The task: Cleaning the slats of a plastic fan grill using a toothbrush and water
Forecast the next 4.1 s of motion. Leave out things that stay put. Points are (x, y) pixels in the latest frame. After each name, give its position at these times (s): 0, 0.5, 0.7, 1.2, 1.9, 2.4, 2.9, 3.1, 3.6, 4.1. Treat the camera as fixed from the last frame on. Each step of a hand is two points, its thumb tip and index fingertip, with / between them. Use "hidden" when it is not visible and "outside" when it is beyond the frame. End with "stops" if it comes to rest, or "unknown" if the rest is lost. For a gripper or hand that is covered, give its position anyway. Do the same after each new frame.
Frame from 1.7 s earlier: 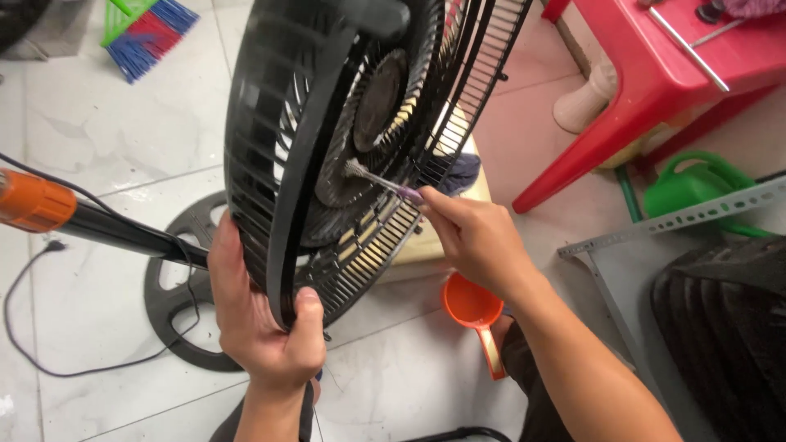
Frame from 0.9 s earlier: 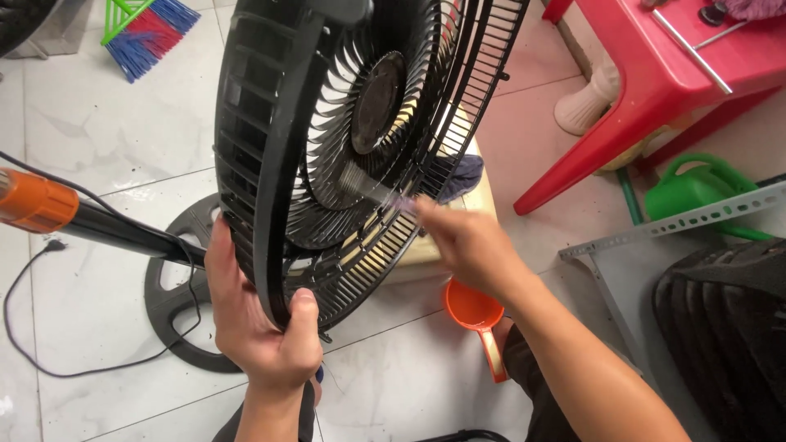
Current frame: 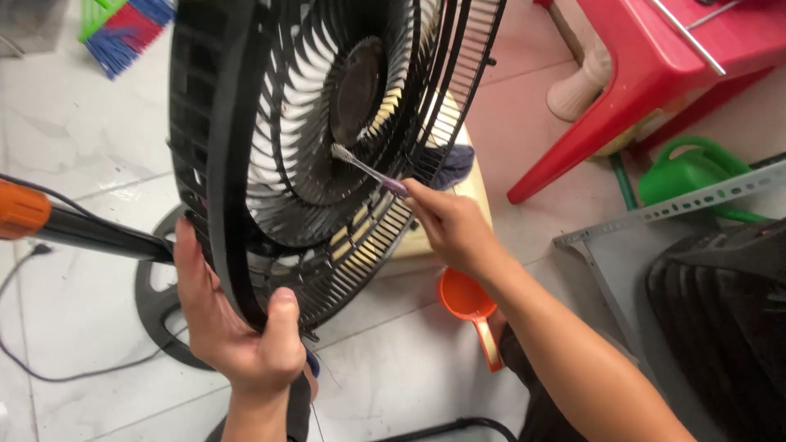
black plastic fan grill: (334, 125) (316, 141) (311, 147) (300, 156) (300, 156) (321, 142) (335, 125) (331, 118) (330, 117) (334, 110)
purple toothbrush: (378, 177) (370, 174) (362, 198) (355, 197) (354, 213) (379, 199) (386, 209) (369, 225) (360, 233) (374, 226)
left hand: (279, 286)/(181, 233) (279, 288)/(174, 235) (281, 290)/(176, 238) (275, 293)/(173, 240) (273, 282)/(190, 221) (277, 282)/(201, 233) (274, 287)/(208, 239) (273, 287)/(197, 239) (268, 290)/(190, 241) (278, 292)/(209, 240)
right hand: (410, 214)/(397, 189) (391, 200)/(398, 207) (384, 209)/(388, 215) (402, 205)/(382, 200) (397, 230)/(399, 229) (409, 216)/(397, 205) (405, 236)/(387, 211) (395, 242)/(376, 218) (394, 253)/(376, 227) (406, 245)/(383, 218)

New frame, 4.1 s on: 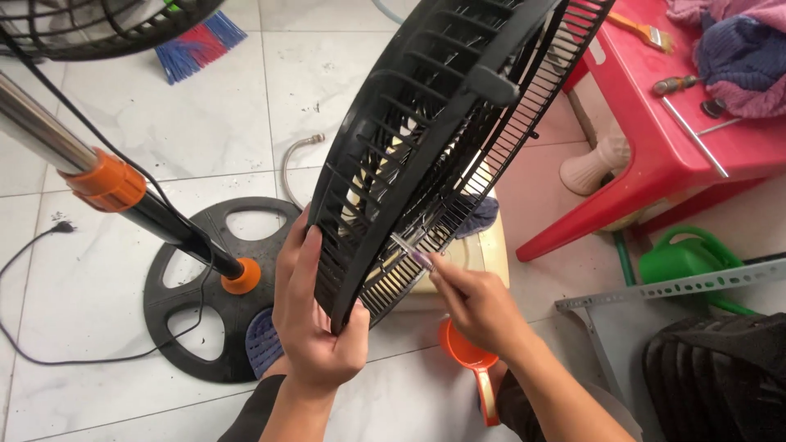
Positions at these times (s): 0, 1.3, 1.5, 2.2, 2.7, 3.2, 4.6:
black plastic fan grill: (436, 147) (444, 143) (447, 143) (438, 144) (440, 150) (433, 149) (419, 163)
purple toothbrush: (415, 253) (427, 242) (428, 248) (438, 236) (428, 250) (431, 230) (432, 218)
left hand: (348, 293)/(314, 235) (351, 288)/(320, 229) (351, 288)/(318, 229) (349, 286)/(310, 228) (353, 287)/(318, 226) (354, 284)/(318, 226) (348, 286)/(290, 229)
right hand: (442, 276)/(425, 247) (445, 262)/(424, 246) (452, 270)/(432, 252) (462, 266)/(450, 246) (451, 270)/(435, 250) (452, 259)/(444, 242) (454, 249)/(451, 245)

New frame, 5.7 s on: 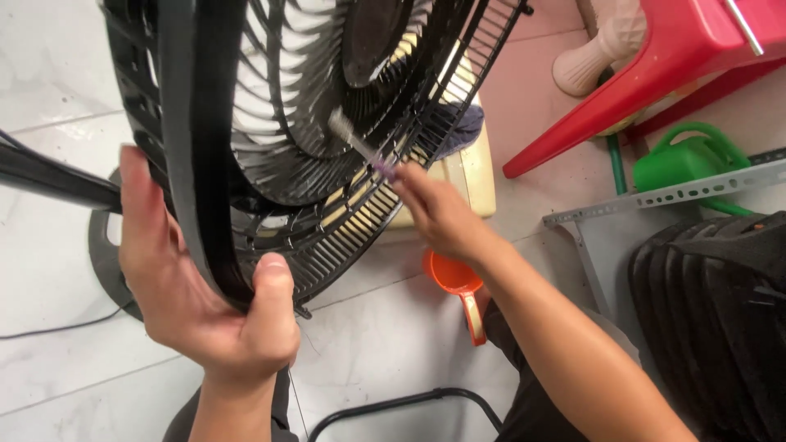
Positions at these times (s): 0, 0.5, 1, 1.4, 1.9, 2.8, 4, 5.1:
black plastic fan grill: (319, 98) (326, 95) (337, 79) (448, 16) outside outside (378, 3) (346, 7)
purple toothbrush: (373, 157) (381, 144) (382, 159) (437, 131) (484, 130) (457, 265) (400, 127) (390, 128)
left hand: (267, 251)/(140, 183) (269, 252)/(145, 184) (268, 247)/(138, 175) (267, 149)/outside (487, 120)/outside (347, 198)/(263, 106) (259, 215)/(160, 131) (250, 223)/(140, 139)
right hand: (399, 184)/(403, 193) (409, 173)/(400, 176) (408, 184)/(396, 186) (460, 166)/(446, 169) (502, 159)/(487, 159) (471, 283)/(467, 279) (431, 154)/(429, 153) (409, 163)/(411, 170)

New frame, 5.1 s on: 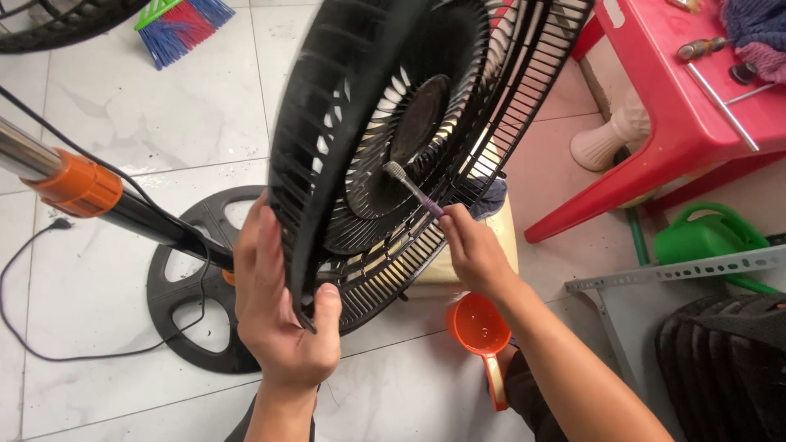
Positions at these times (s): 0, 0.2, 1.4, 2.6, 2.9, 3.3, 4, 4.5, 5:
black plastic fan grill: (411, 135) (415, 138) (411, 148) (407, 150) (415, 150) (405, 150) stops
purple toothbrush: (424, 199) (415, 216) (428, 197) (429, 202) (424, 209) (424, 202) (422, 204) (416, 202) (412, 215)
left hand: (324, 279)/(267, 217) (323, 280)/(268, 219) (318, 283)/(259, 225) stops
right hand: (439, 230)/(440, 236) (434, 235)/(437, 242) (456, 231)/(456, 231) (449, 231)/(456, 239) (446, 237)/(451, 243) (445, 230)/(454, 240) (444, 230)/(453, 238) (442, 230)/(447, 241) (433, 241)/(441, 251)

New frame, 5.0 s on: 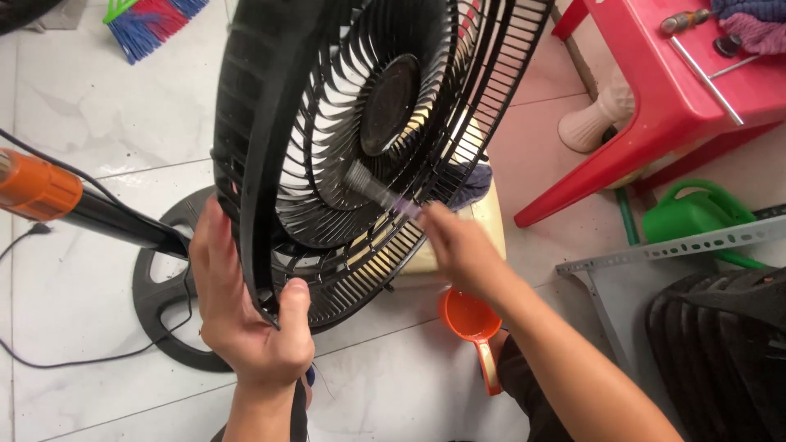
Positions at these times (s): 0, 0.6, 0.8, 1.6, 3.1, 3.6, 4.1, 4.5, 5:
black plastic fan grill: (375, 133) (376, 131) (370, 130) (471, 117) (500, 275) (447, 93) (465, 118) (463, 121) (406, 121)
purple toothbrush: (395, 201) (402, 192) (386, 215) (497, 330) hidden (474, 329) (477, 324) (472, 325) (475, 315)
left hand: (290, 273)/(217, 215) (299, 275)/(226, 217) (291, 272)/(218, 215) (373, 213)/(329, 110) (417, 350)/(448, 372) (247, 338)/(202, 274) (271, 269)/(237, 218) (292, 263)/(238, 206) (272, 255)/(217, 207)
right hand: (418, 227)/(427, 237) (428, 217)/(437, 225) (419, 232)/(437, 243) (512, 355)/(509, 319) (488, 345)/(483, 340) (484, 346)/(477, 343) (484, 344)/(480, 341) (481, 342)/(478, 347) (497, 337)/(497, 337)

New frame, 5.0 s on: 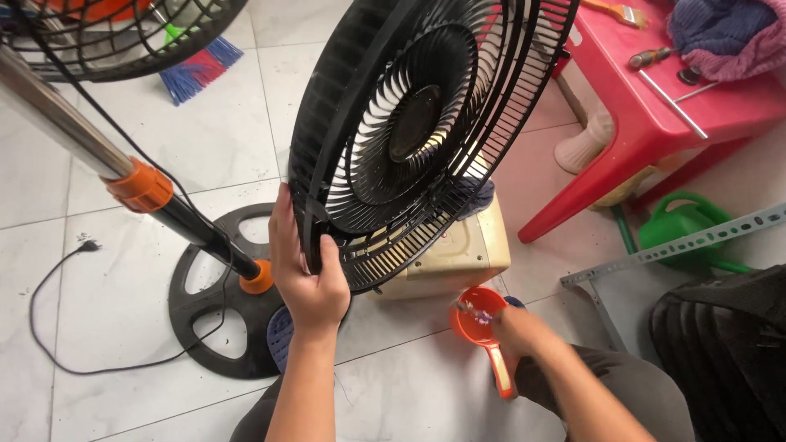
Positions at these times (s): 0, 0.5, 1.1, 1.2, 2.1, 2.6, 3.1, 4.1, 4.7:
black plastic fan grill: (421, 129) (409, 128) (397, 129) (398, 131) (405, 134) (407, 129) (402, 131) (397, 132) (403, 128)
purple toothbrush: (481, 316) (437, 209) (424, 184) (412, 204) (401, 212) (407, 205) (405, 206) (491, 325) (499, 293)
left hand: (319, 233)/(285, 192) (332, 224)/(287, 183) (322, 239)/(281, 195) (322, 240)/(281, 195) (325, 242)/(283, 196) (328, 238)/(284, 193) (325, 240)/(280, 195) (326, 219)/(274, 189) (353, 229)/(315, 179)
right hand: (503, 334)/(503, 336) (457, 225)/(453, 217) (450, 213)/(430, 196) (445, 216)/(427, 198) (434, 224)/(417, 208) (439, 220)/(424, 203) (444, 225)/(424, 202) (511, 359)/(509, 338) (519, 295)/(510, 304)

